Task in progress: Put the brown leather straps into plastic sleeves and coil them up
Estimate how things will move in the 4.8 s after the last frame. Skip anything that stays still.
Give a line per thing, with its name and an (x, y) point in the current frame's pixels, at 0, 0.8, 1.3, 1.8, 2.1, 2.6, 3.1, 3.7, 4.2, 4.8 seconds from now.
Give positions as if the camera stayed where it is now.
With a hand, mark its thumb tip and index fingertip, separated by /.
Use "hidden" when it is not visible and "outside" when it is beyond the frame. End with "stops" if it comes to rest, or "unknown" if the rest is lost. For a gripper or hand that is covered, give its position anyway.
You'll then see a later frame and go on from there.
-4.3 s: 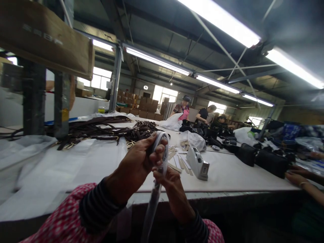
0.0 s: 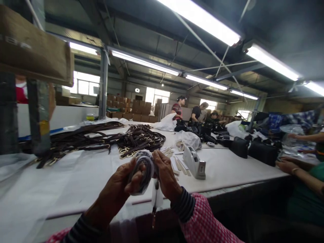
brown leather strap in plastic sleeve: (144, 172) (138, 166) (137, 178) (137, 202) (142, 215) (143, 193) (156, 188) (155, 185) (143, 167) (143, 170)
beige paper strip: (166, 178) (166, 178) (166, 178) (166, 178) (166, 178) (166, 178) (166, 178) (166, 178) (160, 177) (159, 173)
left hand: (142, 164)/(141, 167) (133, 152)/(139, 161) (135, 173)/(133, 171) (135, 195)/(139, 209) (128, 210)/(135, 206) (153, 182)/(153, 190) (156, 196)/(153, 195) (156, 194)/(154, 191) (146, 161)/(146, 168) (142, 163)/(144, 164)
right hand: (153, 152)/(153, 163) (144, 173)/(140, 170) (137, 191)/(137, 185) (144, 216)/(138, 201) (150, 235)/(148, 211) (155, 183)/(153, 185) (159, 200)/(154, 182) (157, 188)/(156, 186) (163, 179)/(166, 179) (165, 176)/(165, 178)

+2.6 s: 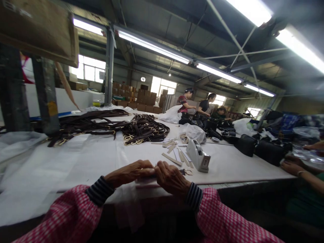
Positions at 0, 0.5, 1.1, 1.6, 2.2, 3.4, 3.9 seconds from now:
brown leather strap in plastic sleeve: (147, 179) (159, 175) (158, 172) (147, 155) (147, 157) (147, 157) (147, 154)
beige paper strip: (171, 167) (171, 167) (171, 167) (164, 166) (163, 162) (157, 164) (157, 163)
left hand: (158, 170)/(157, 177) (159, 183)/(156, 181) (159, 181)/(157, 178) (151, 149)/(150, 156) (147, 151)/(149, 152) stops
right hand: (159, 171)/(156, 173) (162, 186)/(158, 169) (161, 176)/(159, 174) (166, 168)/(169, 168) (168, 165)/(168, 167) (156, 159)/(165, 163) (156, 164)/(157, 164)

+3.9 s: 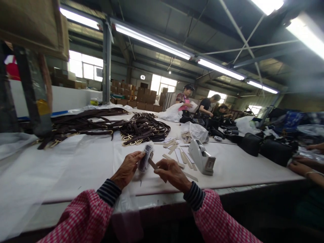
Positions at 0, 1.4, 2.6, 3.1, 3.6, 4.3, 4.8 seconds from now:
brown leather strap in plastic sleeve: (146, 157) (161, 160) (155, 169) stops
beige paper strip: (157, 170) (161, 159) (155, 161) hidden hidden hidden hidden
left hand: (148, 152)/(150, 156) (160, 163)/(155, 166) (153, 165)/(156, 162) (157, 162)/(157, 163) (156, 171)/(157, 165) (157, 170)/(157, 172) (158, 170)/(157, 171)
right hand: (157, 168)/(157, 168) (160, 172)/(156, 176) (157, 169)/(160, 164) (156, 169)/(157, 167) (156, 167)/(159, 166) (159, 166)/(159, 169) (158, 167)/(154, 168)

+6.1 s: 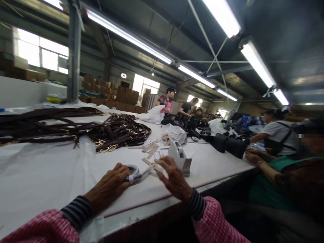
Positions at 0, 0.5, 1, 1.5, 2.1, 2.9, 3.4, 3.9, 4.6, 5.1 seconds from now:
brown leather strap in plastic sleeve: (133, 174) (131, 168) (130, 166) (127, 163) (124, 160) (121, 160) (118, 162) (115, 163) outside hidden
beige paper strip: (131, 178) (132, 171) (131, 168) (128, 164) (124, 161) (120, 160) hidden hidden hidden hidden
piece of clear tape: hidden hidden hidden (187, 160) (155, 159) hidden hidden hidden hidden hidden
left hand: (131, 179)/(131, 180) (130, 175)/(131, 173) (130, 171)/(129, 170) (129, 166)/(128, 166) (125, 162)/(124, 165) (122, 163)/(120, 165) unknown
right hand: (160, 171)/(155, 161) (187, 154)/(188, 158) (187, 152)/(188, 155) (187, 161)/(191, 165) (156, 166)/(160, 171) (122, 158)/(128, 166) unknown

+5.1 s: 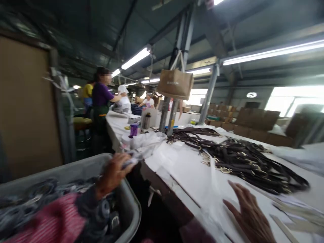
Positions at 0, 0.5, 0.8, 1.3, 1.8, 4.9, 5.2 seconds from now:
long translucent plastic sleeve: (214, 192) (214, 192) (214, 192) (214, 192) (210, 165) outside (216, 222)
left hand: (135, 164)/(133, 164) (187, 185)/(188, 178) (215, 194)/(219, 189) (213, 182)/(213, 186) (217, 182)/(219, 190) (170, 216)/(169, 221) (161, 225)/(168, 225)
right hand: (227, 197)/(229, 181) (223, 200)/(224, 202) (233, 193)/(231, 193) (234, 162)/(230, 159) (211, 159)/(209, 165) outside (247, 222)/(215, 200)

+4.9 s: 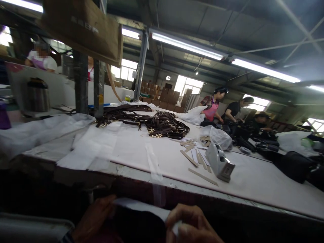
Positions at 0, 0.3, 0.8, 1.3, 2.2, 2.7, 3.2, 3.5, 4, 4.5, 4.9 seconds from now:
long translucent plastic sleeve: (147, 208) (161, 175) (149, 195) (136, 168) (156, 145) (155, 150) (153, 147) (150, 146) (162, 183) (171, 189) (169, 186)
brown leather strap with gold clasp: hidden hidden hidden hidden hidden hidden hidden (193, 133) (174, 165) (175, 168) (172, 166)
left hand: (119, 200)/(119, 204) (110, 213)/(118, 206) (152, 181)/(160, 184) (153, 145)/(153, 165) (160, 141)/(157, 145) (155, 148)/(151, 150) (152, 138)/(150, 144) (152, 136)/(149, 143) (165, 180)/(169, 180) (180, 177)/(181, 180) (176, 182)/(177, 185)
right hand: (179, 230)/(166, 226) (183, 165)/(163, 163) unknown

